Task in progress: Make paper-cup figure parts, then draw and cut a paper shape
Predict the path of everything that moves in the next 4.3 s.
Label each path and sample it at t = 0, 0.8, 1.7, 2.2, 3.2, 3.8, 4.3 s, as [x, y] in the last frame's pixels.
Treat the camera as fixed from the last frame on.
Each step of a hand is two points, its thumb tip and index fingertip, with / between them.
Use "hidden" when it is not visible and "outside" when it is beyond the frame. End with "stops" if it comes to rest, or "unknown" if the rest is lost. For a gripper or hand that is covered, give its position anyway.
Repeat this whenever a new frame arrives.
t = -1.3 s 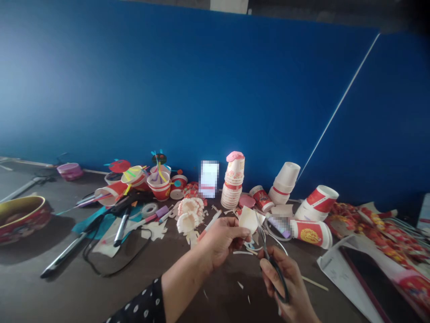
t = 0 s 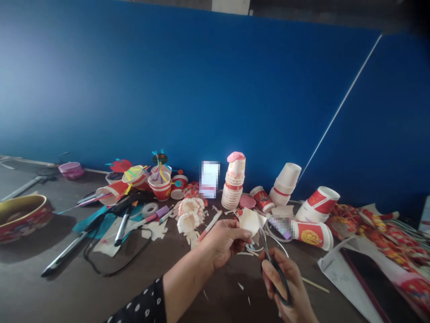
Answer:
black-handled scissors: [270, 260] [269, 259] [265, 259] [262, 259] [262, 259] [260, 260] [257, 262]
white paper-cup cutout piece: [249, 222] [250, 219] [248, 221] [247, 222] [252, 222] [252, 228] [250, 231]
left hand: [252, 235]/[242, 233] [245, 228]/[237, 226] [241, 223]/[236, 221] [238, 221]/[235, 217] [250, 224]/[245, 233] [248, 229]/[241, 236] [246, 230]/[237, 236]
right hand: [262, 260]/[260, 262] [261, 259]/[261, 266] [256, 262]/[259, 272] [254, 266]/[257, 273] [250, 264]/[255, 270] [250, 267]/[255, 272] [247, 273]/[254, 276]

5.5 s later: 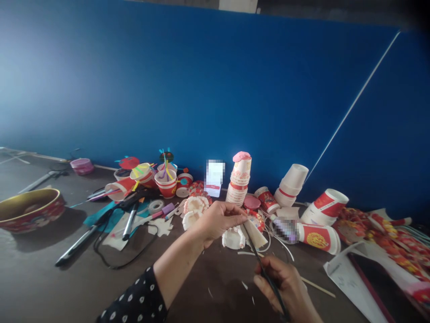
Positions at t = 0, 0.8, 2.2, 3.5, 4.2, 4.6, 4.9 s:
black-handled scissors: [261, 266] [265, 265] [276, 265] stops
white paper-cup cutout piece: [255, 233] [256, 229] [254, 225] [256, 232] [261, 233] stops
left hand: [250, 218]/[248, 220] [245, 223]/[242, 220] [255, 228]/[247, 229] [259, 227]/[251, 231] stops
right hand: [252, 276]/[258, 279] [257, 272]/[261, 276] [269, 268]/[265, 271] [268, 268]/[265, 270] stops

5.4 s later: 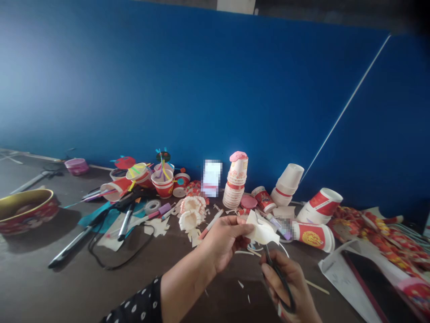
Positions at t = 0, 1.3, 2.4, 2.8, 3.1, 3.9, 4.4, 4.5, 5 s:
white paper-cup cutout piece: [261, 231] [262, 242] [256, 239] [251, 233] [250, 232] [249, 234] [248, 232] [248, 232] [246, 229]
left hand: [255, 226]/[244, 228] [259, 237]/[252, 236] [257, 235]/[252, 227] [253, 231]/[251, 226] stops
right hand: [259, 262]/[260, 268] [256, 262]/[257, 258] [261, 260]/[261, 260] [263, 259]/[262, 260] [262, 259]/[262, 261] [258, 261]/[258, 261] [258, 261]/[260, 265] stops

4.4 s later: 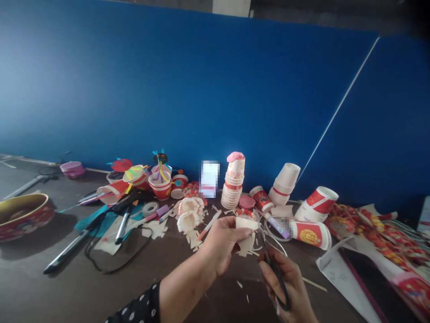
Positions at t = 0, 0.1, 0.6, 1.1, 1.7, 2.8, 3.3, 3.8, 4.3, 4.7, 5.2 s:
white paper-cup cutout piece: [246, 232] [246, 232] [244, 229] [242, 225] [238, 223] [234, 221] [234, 221] [239, 227] [243, 232] [247, 238] [254, 245]
left hand: [254, 231]/[252, 226] [253, 231]/[252, 226] [252, 229]/[249, 226] [250, 229]/[249, 224] [247, 228]/[248, 223] [239, 228]/[238, 221] [239, 219]/[236, 219] [245, 226]/[237, 224] [250, 228]/[243, 228] [249, 228]/[244, 229] [252, 229]/[246, 232]
right hand: [256, 260]/[258, 264] [257, 260]/[258, 264] [257, 261]/[259, 266] [255, 264]/[259, 270] [253, 267]/[260, 274] [251, 272]/[258, 279] [250, 272]/[259, 280] [251, 271]/[257, 276] [255, 266]/[259, 269] [254, 267]/[259, 272] [256, 266]/[262, 273]

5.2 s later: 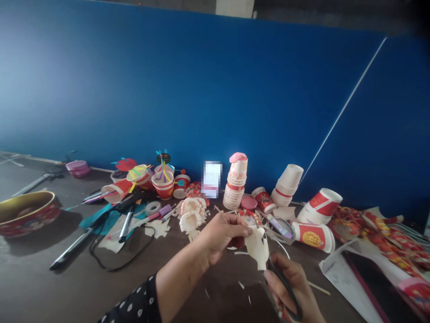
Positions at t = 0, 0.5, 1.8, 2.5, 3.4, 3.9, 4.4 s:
white paper-cup cutout piece: [257, 246] [257, 247] [274, 233] [262, 244] [257, 246] [259, 249] [256, 245]
left hand: [254, 230]/[248, 233] [255, 229]/[249, 230] [264, 236]/[256, 240] [254, 230]/[248, 229] [262, 235]/[254, 234] [265, 238]/[256, 237] [262, 237]/[255, 235]
right hand: [259, 267]/[264, 274] [255, 269]/[261, 275] [258, 269]/[260, 274] [261, 269]/[259, 268] [264, 268]/[262, 270] stops

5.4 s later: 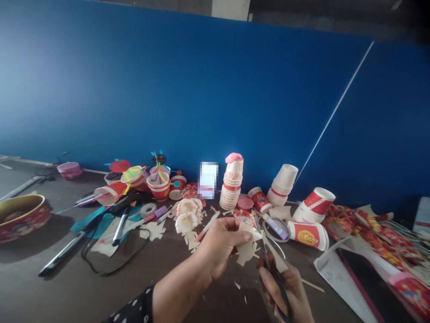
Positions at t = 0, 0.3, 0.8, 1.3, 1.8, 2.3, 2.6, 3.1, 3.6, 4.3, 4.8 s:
black-handled scissors: [269, 266] [267, 265] [266, 265] [260, 264] [264, 265] [263, 264] [262, 266] [259, 265] stops
white paper-cup cutout piece: [248, 242] [245, 234] [242, 232] [235, 218] [244, 231] [239, 222] [240, 227] stops
left hand: [254, 234]/[249, 233] [254, 234]/[248, 229] [251, 232]/[244, 228] [243, 220]/[237, 216] [251, 227]/[242, 229] [245, 225]/[239, 215] [247, 229]/[235, 223] [246, 238]/[239, 223] [245, 225]/[236, 223] [246, 233]/[249, 229] [245, 238]/[248, 230]
right hand: [258, 264]/[258, 269] [256, 264]/[257, 269] [252, 263]/[256, 270] [253, 272]/[253, 274] [256, 270]/[254, 269] [256, 271]/[254, 268] [254, 275]/[254, 271] [251, 276]/[252, 277] [250, 275]/[251, 276] [251, 276]/[251, 274] [246, 278]/[249, 277]

